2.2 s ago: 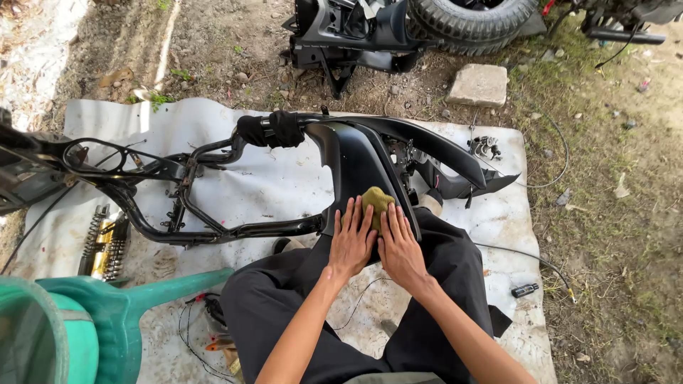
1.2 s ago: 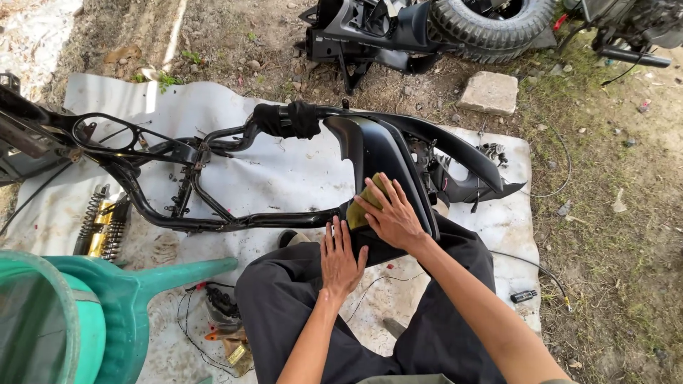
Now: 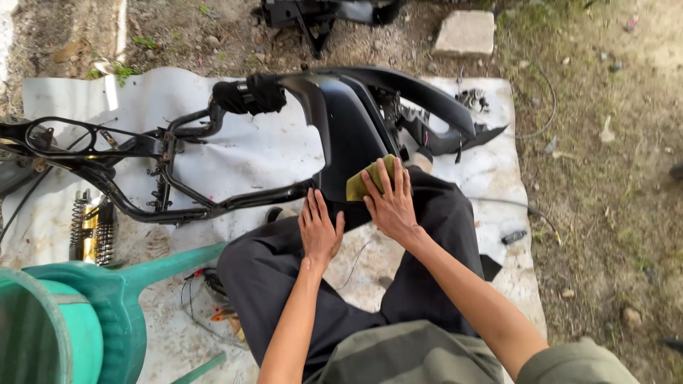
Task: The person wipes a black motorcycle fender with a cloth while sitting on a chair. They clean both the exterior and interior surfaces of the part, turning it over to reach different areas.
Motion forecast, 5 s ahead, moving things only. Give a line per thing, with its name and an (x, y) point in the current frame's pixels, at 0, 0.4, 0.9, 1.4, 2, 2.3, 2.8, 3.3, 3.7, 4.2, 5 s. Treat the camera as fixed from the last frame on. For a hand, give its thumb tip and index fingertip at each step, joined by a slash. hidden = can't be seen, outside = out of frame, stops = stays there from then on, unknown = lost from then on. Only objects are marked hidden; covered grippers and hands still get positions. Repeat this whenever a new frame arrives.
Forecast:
black plastic motorcycle fender panel: (354, 137) (358, 146) (356, 146) (363, 149) (363, 146) (361, 147) (354, 150) (356, 149) (362, 147) (352, 143) (358, 140)
olive-yellow cloth: (370, 179) (371, 197) (398, 173) (360, 204) (331, 189) (341, 210) (383, 148) (351, 199) (342, 156) (324, 95) (335, 152)
left hand: (340, 214)/(317, 191) (339, 218)/(315, 195) (345, 239)/(308, 208) (343, 238)/(309, 209) (344, 236)/(309, 207) (342, 237)/(310, 209) (341, 236)/(309, 208) (350, 233)/(322, 203) stops
right hand: (365, 197)/(364, 171) (358, 221)/(359, 191) (389, 183)/(394, 161) (356, 228)/(351, 202) (327, 209)/(319, 186) (340, 232)/(332, 209) (375, 163)/(379, 139) (350, 218)/(345, 194) (341, 174)/(332, 152) (319, 114)/(315, 94) (334, 174)/(327, 150)

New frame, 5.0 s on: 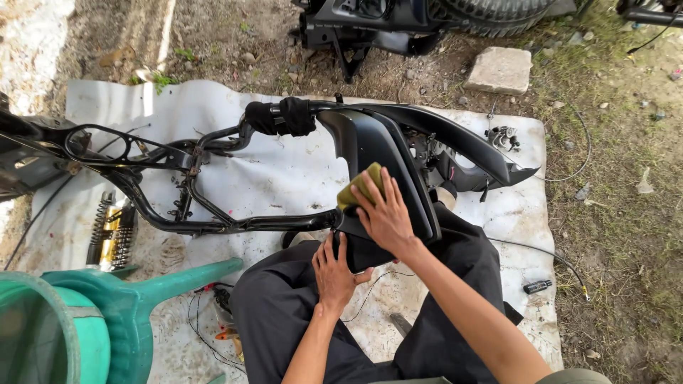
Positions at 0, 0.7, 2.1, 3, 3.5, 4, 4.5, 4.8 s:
black plastic motorcycle fender panel: (384, 176) (383, 165) (375, 179) (377, 179) (395, 168) (396, 159) (419, 158) (465, 156)
olive-yellow cloth: (361, 188) (381, 222) (421, 208) (421, 208) (469, 206) (498, 217) (568, 157) (638, 100)
left hand: (373, 268)/(341, 235) (368, 259)/(329, 231) (368, 246)/(349, 218) (353, 172)/(340, 194) (365, 163)/(357, 190) (359, 168)/(358, 196) (389, 196)/(391, 170) (409, 212)/(413, 208)
right hand: (358, 210)/(352, 185) (376, 242)/(372, 219) (424, 216)/(430, 203) (413, 215)/(423, 211) (461, 214)/(467, 208) (481, 224)/(487, 216) (506, 183)/(526, 154) (571, 147)/(589, 95)

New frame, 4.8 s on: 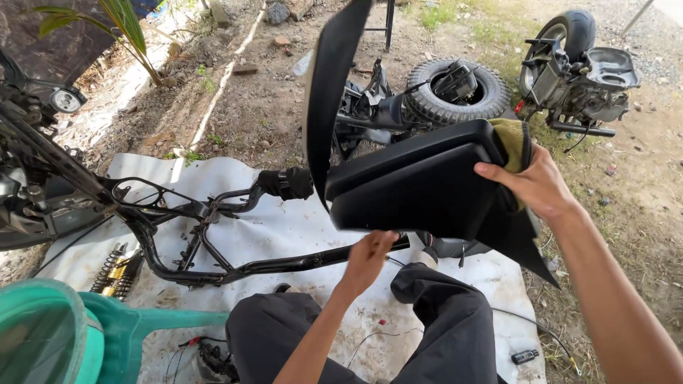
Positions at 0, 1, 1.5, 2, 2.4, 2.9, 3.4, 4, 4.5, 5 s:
black plastic motorcycle fender panel: (416, 183) (400, 212) (401, 220) (407, 220) (402, 218) (400, 211) (398, 217) (401, 214) (407, 212) (397, 215)
olive-yellow cloth: (510, 146) (467, 180) (461, 186) (393, 200) (378, 198) (366, 202) (417, 172) (389, 184) (373, 205) (403, 183)
left hand: (382, 234)/(387, 236) (325, 209)/(318, 223) (341, 221)/(333, 235) (340, 226)/(332, 235) (344, 229)/(337, 235) (361, 236)/(335, 214) (360, 234)/(334, 214) (357, 236)/(334, 216) (351, 232)/(335, 216) (345, 231)/(333, 216)
right hand: (478, 173)/(487, 146) (456, 177)/(464, 183) (472, 185)/(472, 174) (382, 224)/(387, 200) (371, 214)/(368, 199) (357, 221)/(353, 210) (404, 183)/(403, 179) (387, 196)/(383, 191) (369, 221)/(365, 209) (403, 197)/(399, 192)

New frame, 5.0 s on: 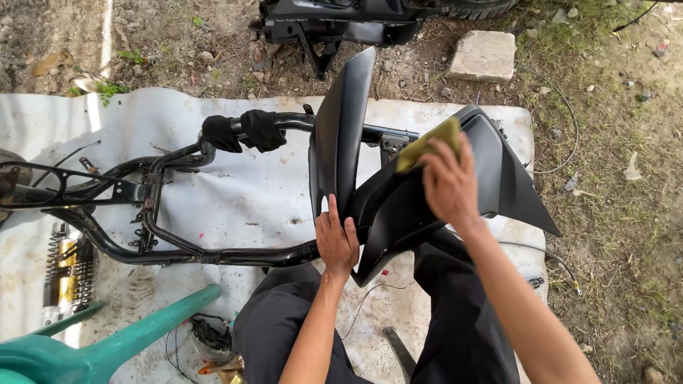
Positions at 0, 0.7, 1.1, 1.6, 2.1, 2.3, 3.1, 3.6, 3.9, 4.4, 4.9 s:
black plastic motorcycle fender panel: (418, 190) (424, 183) (419, 185) (422, 185) (428, 176) (426, 182) (422, 185) (420, 179) (426, 175) (422, 180) (415, 186)
olive-yellow cloth: (430, 146) (381, 182) (367, 96) (340, 148) (361, 99) (359, 154) (408, 189) (407, 193) (422, 171) (411, 198) (473, 147)
left hand: (349, 217)/(330, 195) (350, 217)/(331, 194) (353, 218)/(332, 197) (351, 218)/(332, 200) (354, 218)/(334, 198) (354, 216)/(333, 196) (350, 213)/(330, 192) (377, 205)/(351, 179) (400, 221)/(367, 185) (372, 202)/(359, 183) (378, 203)/(366, 183)
right hand: (429, 167)/(423, 160) (384, 209)/(373, 196) (373, 125)/(359, 103) (345, 190)/(332, 162) (368, 137)/(362, 106) (383, 181)/(366, 166) (420, 186)/(413, 162) (387, 212)/(379, 189) (402, 189)/(397, 168) (392, 215)/(386, 190) (447, 155)/(455, 132)

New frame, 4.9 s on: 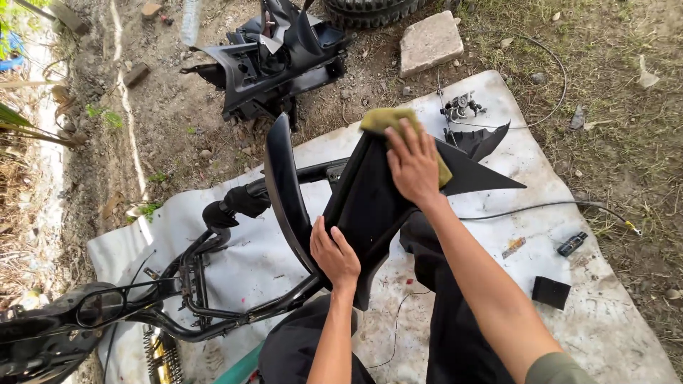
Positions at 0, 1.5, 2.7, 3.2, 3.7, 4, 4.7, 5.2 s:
black plastic motorcycle fender panel: (365, 197) (383, 192) (377, 197) (382, 193) (375, 195) (373, 195) (376, 201) (384, 200)
olive-yellow cloth: (403, 139) (450, 160) (443, 175) (462, 159) (411, 162) (424, 150) (424, 225) (409, 162)
left hand: (334, 228)/(322, 214) (352, 222)/(345, 200) (391, 193)/(381, 166) (389, 190)/(378, 166) (383, 189)/(361, 166) (382, 188)/(359, 167) (379, 185)/(359, 167) (360, 192)/(353, 177)
right hand: (384, 157)/(380, 135) (430, 169)/(447, 143) (427, 192)/(437, 162) (472, 169)/(470, 161) (395, 189)/(405, 164) (430, 191)/(423, 157) (441, 226)/(441, 207) (398, 184)/(394, 158)

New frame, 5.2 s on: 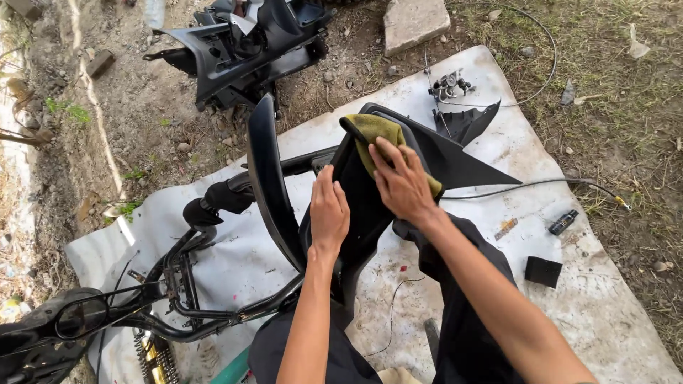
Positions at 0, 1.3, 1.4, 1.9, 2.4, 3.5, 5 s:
black plastic motorcycle fender panel: (361, 190) (371, 168) (367, 168) (357, 172) (359, 174) (360, 178) (362, 179)
olive-yellow cloth: (386, 149) (339, 209) (342, 206) (367, 141) (359, 159) (371, 131) (381, 122)
left hand: (335, 183)/(328, 167) (336, 224)/(323, 202) (335, 224)/(319, 199) (333, 224)/(319, 196) (332, 224)/(318, 194) (335, 223)/(315, 194) (339, 222)/(320, 194)
right hand: (375, 173)/(370, 146) (344, 233)/(326, 213) (346, 223)/(329, 202) (356, 146)/(344, 124) (349, 172)/(339, 147) (357, 131)/(349, 109) (364, 124)/(359, 98)

